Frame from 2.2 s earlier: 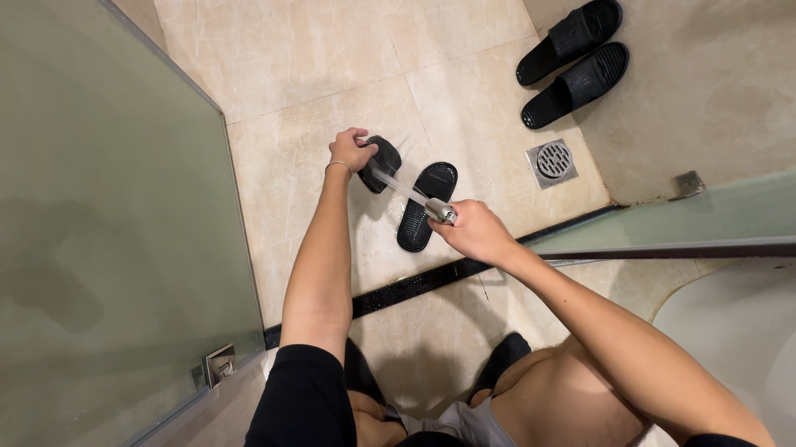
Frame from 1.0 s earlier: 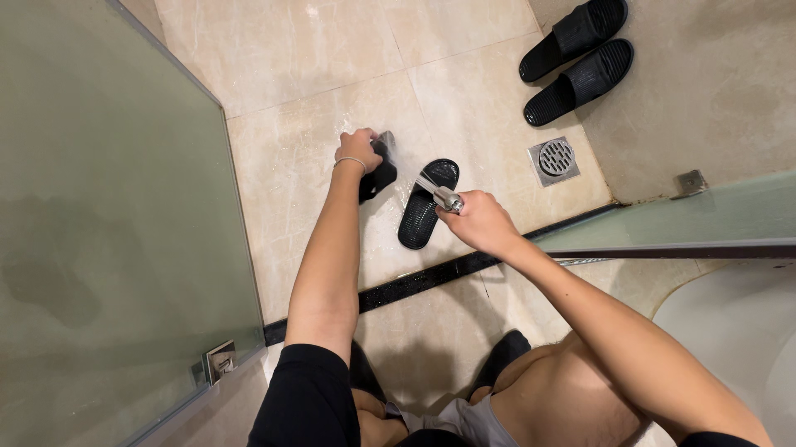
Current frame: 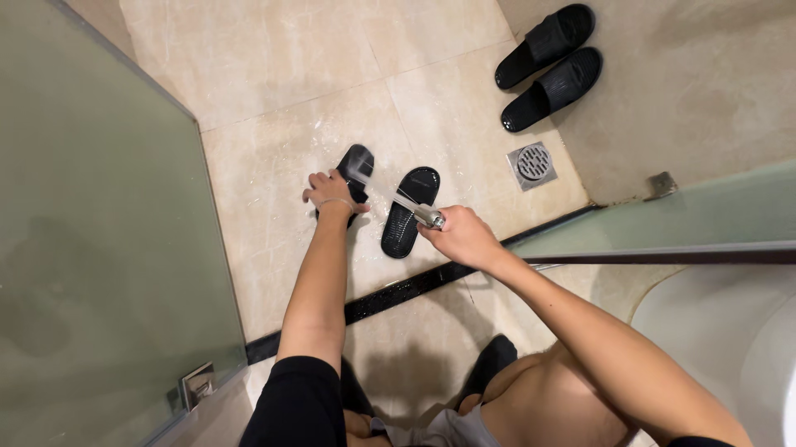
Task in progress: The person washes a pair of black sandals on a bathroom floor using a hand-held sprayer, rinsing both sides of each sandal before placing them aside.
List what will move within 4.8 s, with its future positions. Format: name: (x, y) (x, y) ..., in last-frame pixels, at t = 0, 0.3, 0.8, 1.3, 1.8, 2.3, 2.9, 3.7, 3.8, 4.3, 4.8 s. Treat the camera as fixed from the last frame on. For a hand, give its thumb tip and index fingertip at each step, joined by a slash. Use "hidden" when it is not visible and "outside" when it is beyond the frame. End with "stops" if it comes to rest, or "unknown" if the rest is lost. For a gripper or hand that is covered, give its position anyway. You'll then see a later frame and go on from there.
black slide sandal: (351, 183) (344, 185) (342, 192) (355, 184) (373, 168) (356, 152) (340, 146) (318, 174) (326, 179) (351, 192) (370, 196)
chrome hand-held sprayer: (430, 217) (437, 211) (480, 175) (496, 177) (451, 204) (441, 211) (421, 247) (382, 300) (380, 302) (375, 291) (395, 281)
left hand: (366, 212)/(327, 177) (360, 210)/(325, 182) (368, 217)/(330, 183) (367, 191)/(327, 185) (356, 172)/(374, 169) (336, 159)/(359, 155) (348, 159)/(304, 139) (327, 185)/(289, 168) (335, 189)/(291, 172) (355, 197)/(321, 179) (377, 220)/(365, 183)
right hand: (420, 229)/(432, 232) (426, 222)/(434, 226) (467, 181)/(473, 198) (481, 182)/(484, 198) (438, 212)/(453, 226) (430, 218)/(447, 230) (419, 256)/(429, 264) (381, 299)/(390, 308) (380, 305)/(388, 312) (376, 296)/(383, 299) (391, 286)/(398, 291)

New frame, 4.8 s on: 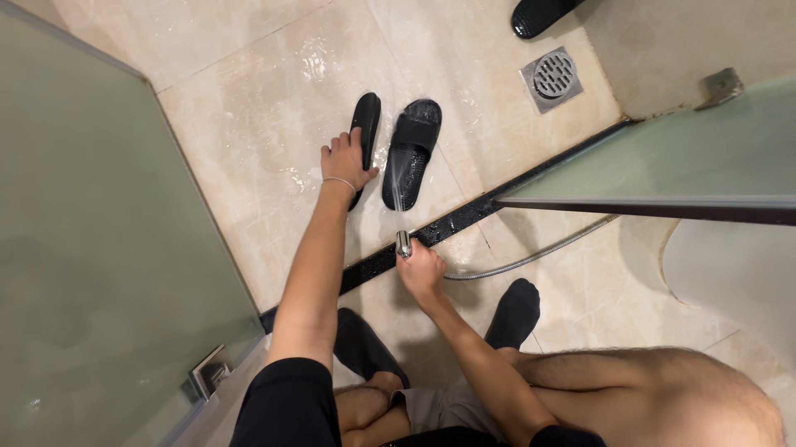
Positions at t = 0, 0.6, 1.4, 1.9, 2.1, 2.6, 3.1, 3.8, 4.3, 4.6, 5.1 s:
black slide sandal: (363, 147) (364, 158) (351, 157) (314, 139) (332, 150) (340, 134) (346, 129) stops
chrome hand-held sprayer: (404, 243) (412, 243) (393, 241) (390, 238) (392, 240) (388, 239) (395, 236) (388, 240) (386, 240) (387, 239) (392, 234)
left hand: (376, 174)/(355, 131) (367, 183)/(360, 161) (367, 167)/(364, 161) (335, 133)/(321, 125) (342, 140)/(336, 136) (362, 184)/(313, 165) (348, 161)/(330, 153) (350, 153)/(337, 144) stops
right hand: (400, 249)/(409, 254) (404, 242)/(413, 252) (386, 244)/(396, 249) (385, 242)/(398, 249) (385, 242)/(396, 249) (381, 243)/(393, 249) (386, 236)/(397, 243) (382, 243)/(393, 250) (377, 242)/(391, 250) (377, 242)/(392, 251) (382, 236)/(396, 247)

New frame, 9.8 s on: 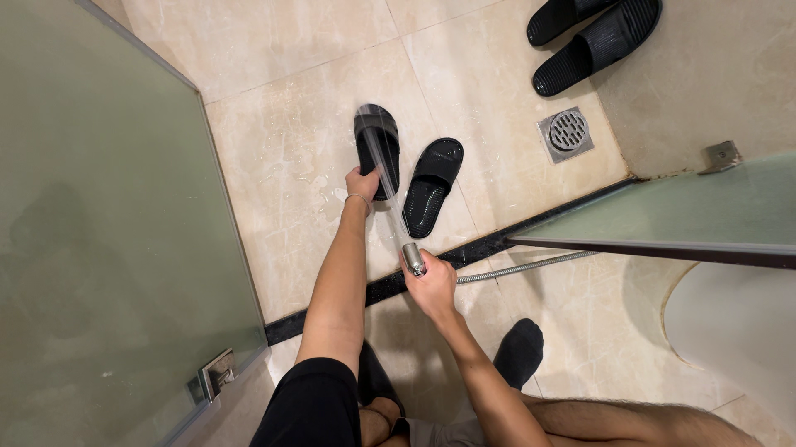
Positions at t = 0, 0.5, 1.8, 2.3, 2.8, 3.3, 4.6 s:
black slide sandal: (377, 151) (377, 151) (387, 136) (392, 138) (402, 142) (385, 157) (397, 157)
chrome hand-held sprayer: (414, 260) (420, 256) (414, 257) (409, 261) (415, 257) (416, 255) (430, 248)
left hand: (380, 165)/(376, 167) (380, 167)/(375, 166) (383, 159)/(374, 143) (377, 150)/(378, 148) (403, 153)/(380, 158) (409, 182)/(362, 165) (390, 172)/(371, 149)
right hand: (401, 254)/(415, 269) (409, 249)/(419, 264) (402, 253)/(414, 267) (397, 259)/(411, 272) (403, 252)/(415, 267) (404, 251)/(418, 267) (417, 242)/(425, 261)

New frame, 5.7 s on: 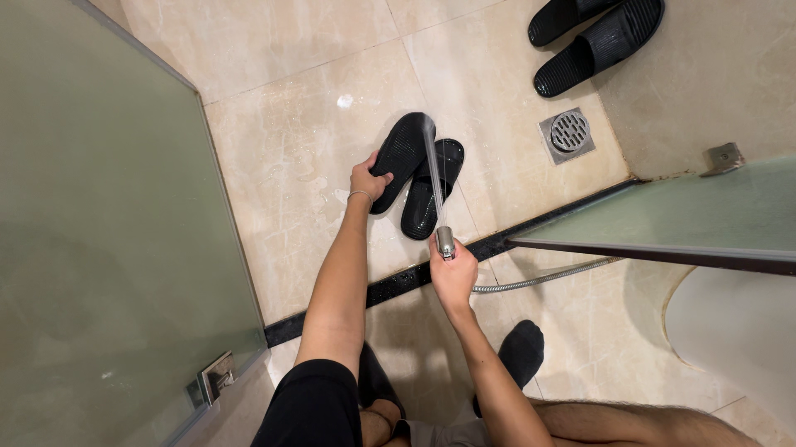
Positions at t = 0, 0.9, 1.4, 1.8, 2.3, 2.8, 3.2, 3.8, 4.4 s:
black slide sandal: (399, 160) (399, 162) (396, 159) (392, 156) (393, 155) (390, 154) (387, 148) (457, 153) (465, 188)
black slide sandal: (432, 189) (432, 189) (432, 189) (432, 189) (432, 189) (432, 189) (432, 189) (432, 189) (438, 166)
chrome hand-held sprayer: (445, 243) (423, 252) (430, 249) (420, 253) (424, 252) (425, 251) (431, 250) (468, 244) (475, 240)
left hand: (391, 177)/(377, 151) (389, 180)/(377, 153) (391, 174)/(374, 151) (388, 162)/(383, 174) (377, 155)/(380, 171) (394, 161)/(370, 162) (398, 184)/(361, 155) (449, 166)/(441, 165) (446, 215)/(437, 199)
right hand: (432, 235)/(439, 255) (410, 249)/(419, 265) (417, 243)/(428, 262) (408, 251)/(417, 267) (412, 248)/(422, 265) (414, 248)/(422, 264) (420, 247)/(427, 262) (455, 239)/(453, 255) (463, 235)/(461, 256)

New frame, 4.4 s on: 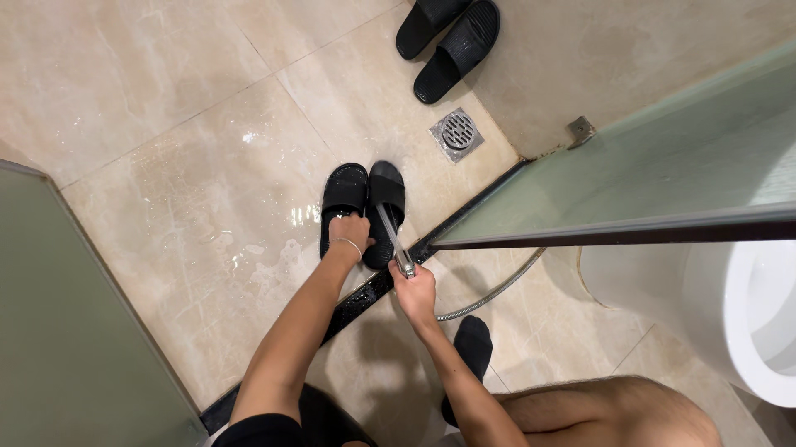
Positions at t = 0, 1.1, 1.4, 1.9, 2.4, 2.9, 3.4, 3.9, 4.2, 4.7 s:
black slide sandal: (386, 212) (367, 213) (360, 202) (301, 212) (257, 229) (267, 226) (288, 199) (286, 220) (281, 243) (289, 238)
black slide sandal: (343, 209) (317, 206) (304, 218) (230, 249) (186, 277) (192, 266) (238, 216) (213, 266) (216, 266) (229, 251)
chrome hand-held sprayer: (405, 263) (394, 271) (383, 278) (368, 282) (358, 289) (364, 289) (357, 288) stops
left hand: (374, 243)/(361, 230) (355, 201)/(344, 192) (343, 194)/(326, 194) (283, 210)/(251, 207) (236, 227)/(205, 237) (249, 224)/(226, 223) (262, 200)/(253, 206) (267, 225)/(239, 224) (271, 240)/(246, 238) (274, 236)/(256, 231)
right hand: (392, 262)/(396, 282) (380, 269)/(385, 288) (370, 278)/(380, 298) (355, 287)/(371, 302) (341, 290)/(361, 302) stops

